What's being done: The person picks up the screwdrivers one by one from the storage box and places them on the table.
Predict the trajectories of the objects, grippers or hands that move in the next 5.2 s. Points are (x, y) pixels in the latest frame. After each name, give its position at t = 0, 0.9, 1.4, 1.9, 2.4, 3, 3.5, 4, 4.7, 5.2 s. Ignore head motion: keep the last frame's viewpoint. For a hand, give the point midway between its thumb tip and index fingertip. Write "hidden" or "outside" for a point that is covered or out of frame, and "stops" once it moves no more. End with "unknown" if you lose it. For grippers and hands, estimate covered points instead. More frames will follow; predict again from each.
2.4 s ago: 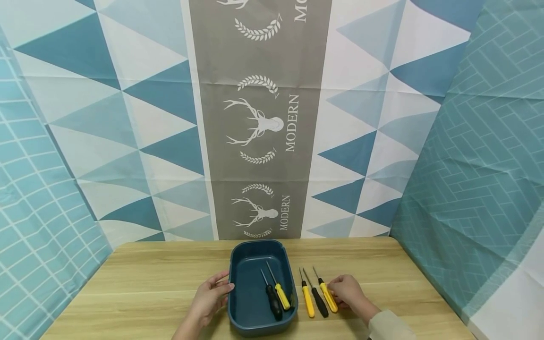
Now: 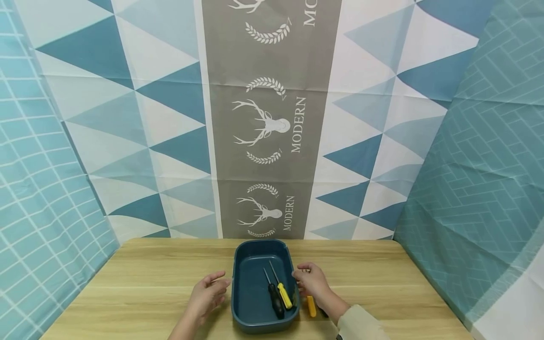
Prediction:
left hand: (220, 280) (230, 271) (245, 267) (260, 276) (264, 282) (268, 291) (269, 294) (271, 295) (263, 291) (267, 288)

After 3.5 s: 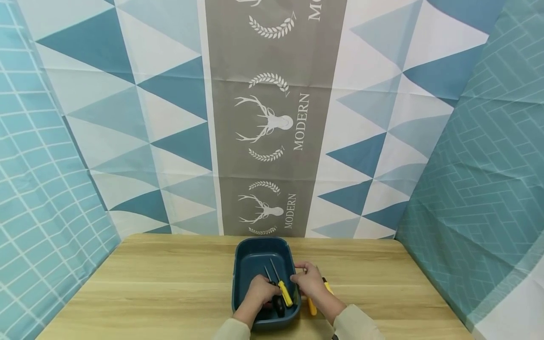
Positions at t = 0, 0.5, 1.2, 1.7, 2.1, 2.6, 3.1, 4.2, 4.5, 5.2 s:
black-handled screwdriver: (276, 296) (278, 296) (273, 294) (272, 285) (267, 281) (265, 276) (261, 275) (245, 273) (236, 271) (220, 276)
left hand: (269, 292) (271, 293) (264, 288) (267, 286) (269, 284) (267, 279) (263, 275) (247, 272) (237, 271) (219, 279)

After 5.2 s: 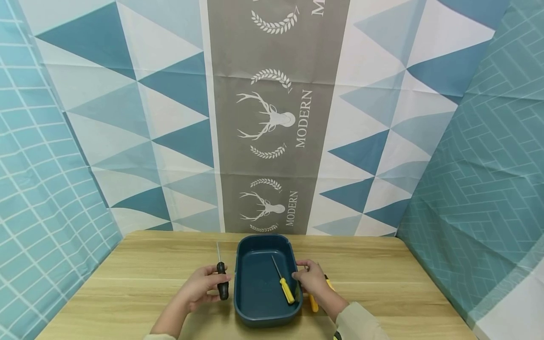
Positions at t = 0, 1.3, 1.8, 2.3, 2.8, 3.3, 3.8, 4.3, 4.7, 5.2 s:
black-handled screwdriver: (222, 273) (202, 282) (193, 285) (183, 289) (179, 291) stops
left hand: (221, 276) (200, 287) (191, 289) (181, 293) (178, 296) stops

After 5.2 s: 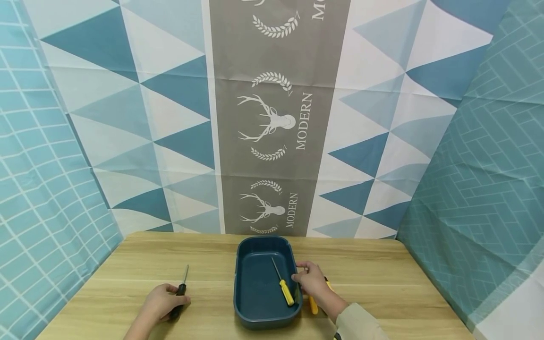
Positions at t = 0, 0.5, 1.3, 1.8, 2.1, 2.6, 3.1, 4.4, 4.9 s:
left hand: (176, 300) (177, 299) (174, 297) (174, 286) (178, 279) (182, 272) (185, 270) (201, 267) (207, 267)

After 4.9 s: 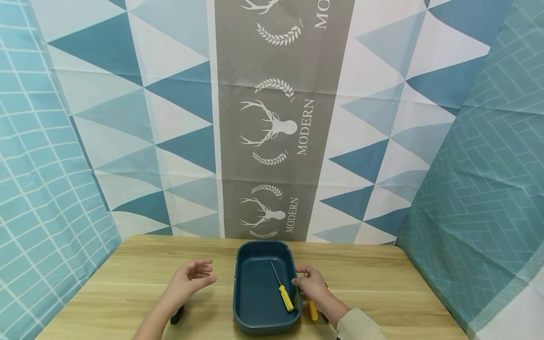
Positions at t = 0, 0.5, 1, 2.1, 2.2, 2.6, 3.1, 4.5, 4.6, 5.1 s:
left hand: (207, 271) (224, 270) (241, 269) (262, 275) (263, 276) (267, 278) (271, 283) (281, 294) stops

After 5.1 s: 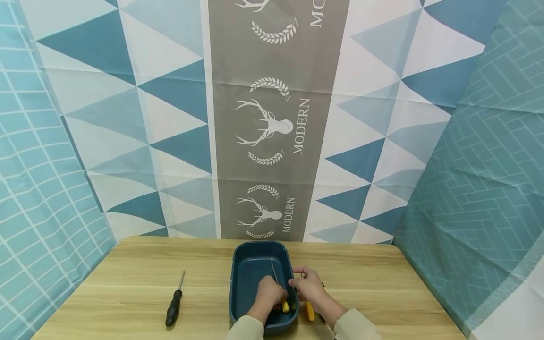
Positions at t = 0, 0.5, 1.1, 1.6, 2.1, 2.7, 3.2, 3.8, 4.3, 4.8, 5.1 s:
yellow-handled screwdriver: (281, 295) (284, 294) (285, 291) (281, 289) (278, 286) (277, 283) (277, 279) (263, 277) (254, 275) (236, 276) (227, 278)
left hand: (275, 295) (275, 295) (282, 298) (279, 296) (275, 294) (275, 290) (274, 285) (260, 282) (249, 280) (230, 282) (220, 284)

